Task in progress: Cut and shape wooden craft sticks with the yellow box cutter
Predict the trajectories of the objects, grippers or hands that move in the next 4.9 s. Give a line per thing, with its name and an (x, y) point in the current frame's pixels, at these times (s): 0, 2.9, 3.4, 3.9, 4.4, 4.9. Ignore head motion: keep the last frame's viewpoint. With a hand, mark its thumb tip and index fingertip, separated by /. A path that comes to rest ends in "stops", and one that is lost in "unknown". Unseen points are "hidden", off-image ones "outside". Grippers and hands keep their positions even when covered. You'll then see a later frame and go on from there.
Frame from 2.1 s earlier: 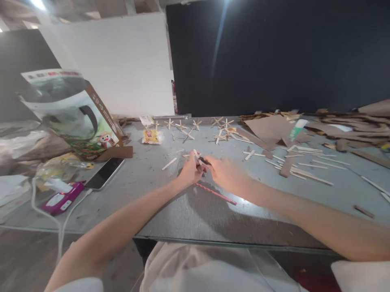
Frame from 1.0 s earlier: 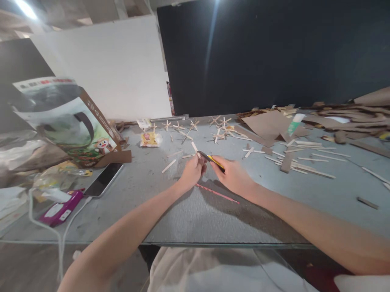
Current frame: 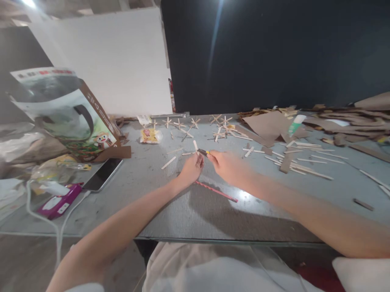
left hand: (206, 153)/(200, 163) (205, 154)/(200, 163) (204, 156)/(202, 163) (204, 160)/(202, 145) (203, 157)/(204, 151) (203, 161)/(205, 156)
right hand: (211, 156)/(212, 164) (207, 157)/(208, 163) (211, 158)/(210, 162) (211, 159)/(208, 155) (212, 160)/(209, 157) (213, 160)/(210, 163)

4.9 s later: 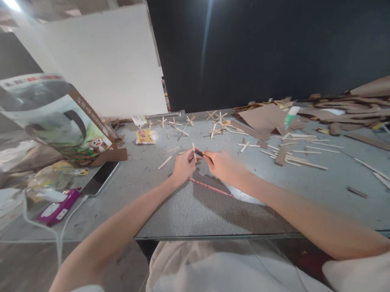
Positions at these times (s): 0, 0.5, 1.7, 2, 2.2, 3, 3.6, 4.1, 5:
wooden craft stick: (194, 152) (194, 152) (193, 149) (191, 147) (192, 148) (190, 144) (190, 145) (190, 145) (193, 149)
left hand: (199, 159)/(200, 154) (198, 158)/(199, 153) (197, 156)/(197, 151) (196, 154)/(196, 148) (197, 155)/(196, 148) (196, 151)/(196, 145) (195, 153)/(195, 143) (196, 152)/(195, 145) (197, 158)/(197, 149)
right hand: (208, 158)/(205, 161) (206, 160)/(204, 161) (204, 160)/(203, 156) (203, 160)/(201, 152) (203, 160)/(202, 155) (204, 160)/(202, 149) (204, 161)/(201, 152) (205, 161)/(202, 152) (205, 163)/(204, 157)

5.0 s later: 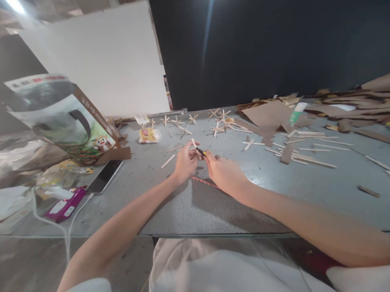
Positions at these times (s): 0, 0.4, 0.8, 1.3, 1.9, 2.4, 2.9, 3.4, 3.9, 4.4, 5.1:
right hand: (209, 162)/(207, 155) (208, 162)/(207, 158) (208, 162)/(207, 158) (208, 161)/(206, 154) (207, 159)/(205, 159) (207, 159)/(203, 161) (208, 159)/(204, 160) (208, 159)/(204, 159) (208, 160)/(204, 159) (207, 160)/(204, 159) (205, 165)/(199, 154)

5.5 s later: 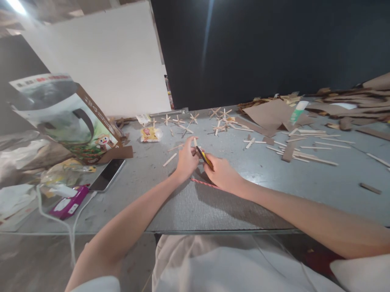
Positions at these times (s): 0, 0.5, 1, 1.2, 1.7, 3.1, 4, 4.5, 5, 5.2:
wooden craft stick: (196, 144) (196, 145) (196, 146) (196, 146) hidden (191, 138) (193, 138) (194, 139) (197, 143) (196, 143)
left hand: (199, 153)/(199, 139) (197, 154)/(200, 138) (196, 152)/(203, 138) (196, 154)/(202, 140) (198, 154)/(201, 144) (203, 139)/(193, 131) (201, 141)/(196, 138) (198, 149)/(199, 139) (197, 154)/(202, 143) (198, 154)/(201, 143)
right hand: (206, 165)/(201, 163) (205, 163)/(205, 168) (205, 163)/(206, 167) (205, 162)/(206, 167) (206, 160)/(206, 166) (205, 160)/(199, 153) (205, 158)/(199, 152) (206, 156)/(200, 160) (206, 155)/(209, 167) (205, 155)/(210, 167)

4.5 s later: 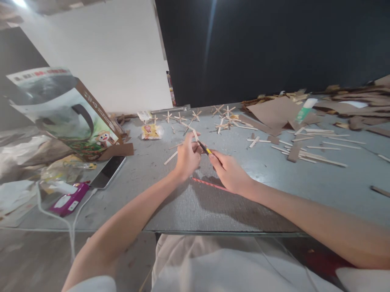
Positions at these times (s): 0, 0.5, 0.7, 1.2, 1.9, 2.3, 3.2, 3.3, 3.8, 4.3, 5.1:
yellow and black box cutter: (210, 152) (210, 153) (210, 154) (210, 154) (210, 157) (210, 161) (226, 148) (227, 149) (228, 150) (227, 156) (226, 157)
wooden craft stick: (196, 137) (199, 140) (198, 141) (199, 140) (189, 138) (183, 138) (216, 161) (216, 160) (215, 162) (214, 166) (215, 167)
left hand: (200, 147)/(201, 136) (198, 152)/(204, 141) (200, 152)/(203, 141) (200, 153)/(203, 132) (200, 150)/(207, 136) (191, 143)/(187, 127) (216, 169)/(215, 163) (216, 169)/(215, 164) (213, 167)/(215, 161) (214, 169)/(218, 164) (216, 169)/(218, 164)
right hand: (209, 155)/(202, 158) (208, 153)/(211, 166) (208, 153)/(213, 166) (207, 153)/(211, 165) (205, 153)/(212, 166) (207, 159)/(215, 172) (225, 150)/(230, 155) (227, 151)/(231, 156) (222, 154)/(236, 159) (226, 158)/(237, 161) (225, 159)/(235, 163)

